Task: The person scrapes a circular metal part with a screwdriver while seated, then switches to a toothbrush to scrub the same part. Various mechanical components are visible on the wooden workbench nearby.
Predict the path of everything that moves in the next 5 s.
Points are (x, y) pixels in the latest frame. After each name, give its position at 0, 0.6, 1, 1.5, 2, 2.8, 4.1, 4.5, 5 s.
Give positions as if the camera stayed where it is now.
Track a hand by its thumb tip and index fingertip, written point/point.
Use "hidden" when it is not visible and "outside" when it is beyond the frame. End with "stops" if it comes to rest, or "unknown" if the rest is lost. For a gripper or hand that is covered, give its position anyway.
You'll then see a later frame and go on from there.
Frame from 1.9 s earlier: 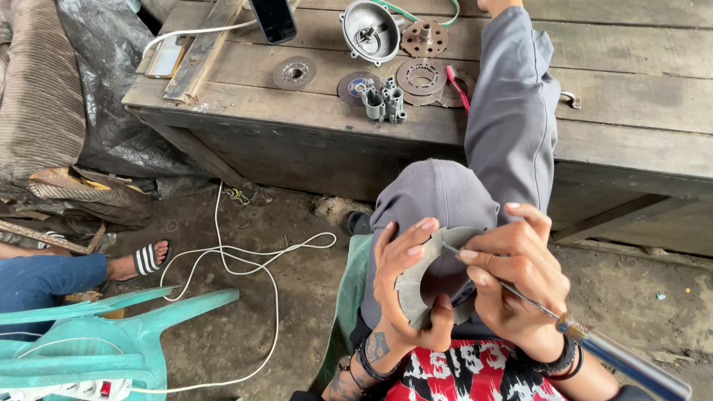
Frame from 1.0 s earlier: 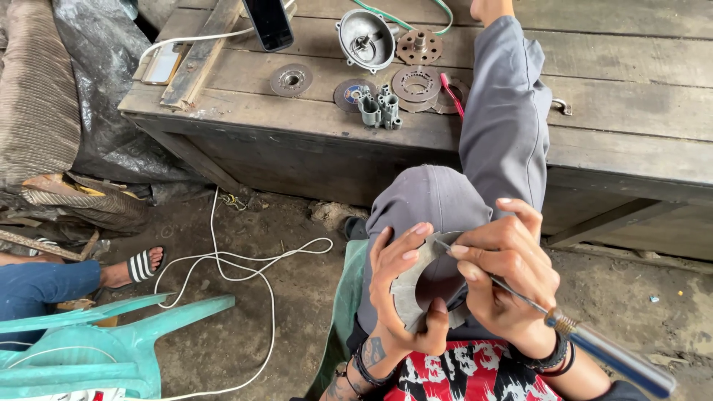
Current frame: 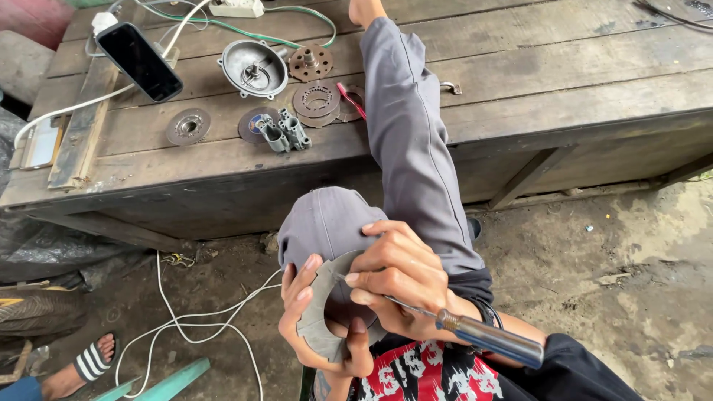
gray ring-shaped clutch plate: (319, 303) (317, 304) (318, 302) (331, 309) (454, 273) (430, 271) (398, 289) (390, 312) (326, 311)
blue-handled screwdriver: (446, 321) (444, 323) (444, 324) (470, 324) (643, 326) (609, 314) (587, 316) (563, 335) (444, 344)
left hand: (355, 321)/(310, 295) (355, 323)/(312, 294) (353, 322)/(311, 294) (365, 333)/(326, 300) (459, 297)/(480, 240) (441, 304)/(451, 242) (412, 321)/(429, 256) (392, 342)/(395, 318) (338, 332)/(327, 291)
right hand: (362, 291)/(354, 284) (361, 293)/(352, 286) (361, 293)/(353, 288) (383, 305)/(370, 290) (540, 278)/(515, 265) (510, 266)/(484, 255) (487, 266)/(478, 258) (474, 307)/(453, 292) (375, 297)/(387, 297)

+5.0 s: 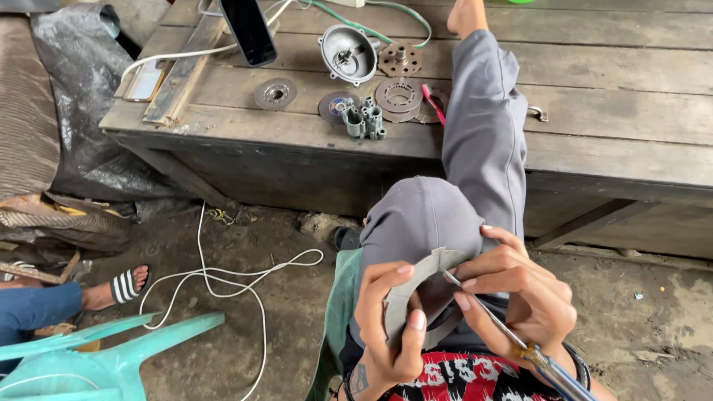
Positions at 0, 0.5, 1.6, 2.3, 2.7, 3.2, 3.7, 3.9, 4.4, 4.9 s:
gray ring-shaped clutch plate: (405, 290) (409, 282) (418, 278) (420, 279) (422, 283) (418, 282) stops
blue-handled screwdriver: (528, 352) (519, 349) (498, 350) (498, 351) (492, 345) (500, 358) (497, 358) (496, 363) (496, 355) (499, 362)
left hand: (415, 312)/(410, 271) (408, 303)/(404, 288) (412, 302)/(408, 283) (414, 302)/(422, 271) (416, 303)/(425, 275) (412, 304)/(400, 281) (410, 303)/(404, 275) (409, 304)/(408, 273) (411, 304)/(408, 273) (411, 306)/(395, 285)
right hand: (459, 289)/(472, 292) (454, 284)/(462, 282) (451, 275)/(458, 286) (451, 279)/(459, 287) (455, 275)/(462, 283) (452, 286)/(460, 296) (449, 284)/(457, 292) (450, 290)/(457, 300) (450, 278)/(457, 291) (452, 285)/(459, 298)

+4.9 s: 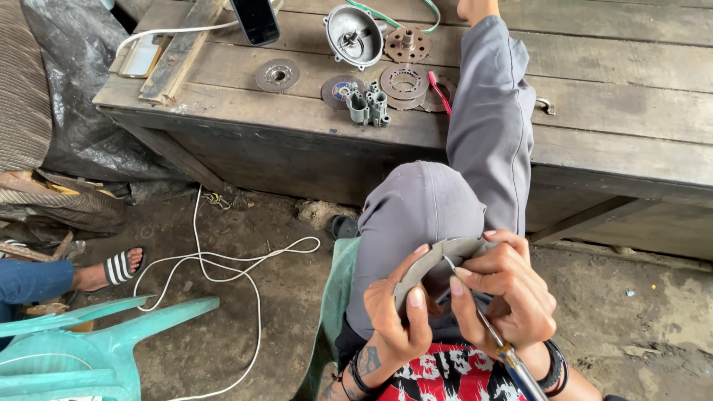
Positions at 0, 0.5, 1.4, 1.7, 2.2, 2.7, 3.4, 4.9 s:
left hand: (415, 294)/(400, 272) (414, 291)/(416, 260) (414, 290)/(414, 257) (416, 292)/(412, 260) (414, 290)/(415, 265) (415, 291)/(422, 257) (415, 294)/(400, 269) (415, 290)/(416, 262)

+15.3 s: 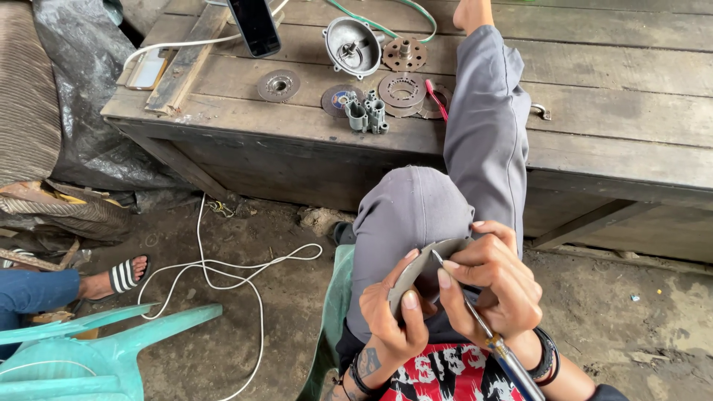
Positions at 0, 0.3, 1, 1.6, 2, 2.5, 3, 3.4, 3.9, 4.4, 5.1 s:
gray ring-shaped clutch plate: (416, 268) (416, 270) (415, 269) (415, 269) (420, 271) (406, 277) (402, 280) stops
blue-handled screwdriver: (495, 342) (494, 344) (494, 345) (495, 340) (502, 349) (518, 336) (520, 335) (515, 335) (507, 338) (504, 336) (501, 334)
left hand: (407, 294)/(409, 259) (408, 294)/(409, 259) (408, 294)/(410, 257) (408, 291)/(410, 254) (413, 293)/(418, 261) (380, 300)/(379, 263) (374, 314)/(342, 286) (383, 312)/(353, 288) (402, 303)/(367, 283) (396, 302)/(371, 286) (394, 301)/(371, 285)
right hand: (446, 268)/(455, 282) (447, 272)/(454, 284) (448, 270)/(454, 284) (445, 264)/(455, 278) (447, 284)/(457, 288) (467, 272)/(472, 269) (464, 291)/(456, 268) (453, 280)/(468, 279) (447, 278)/(460, 290) (449, 269)/(465, 286) (448, 265)/(463, 285)

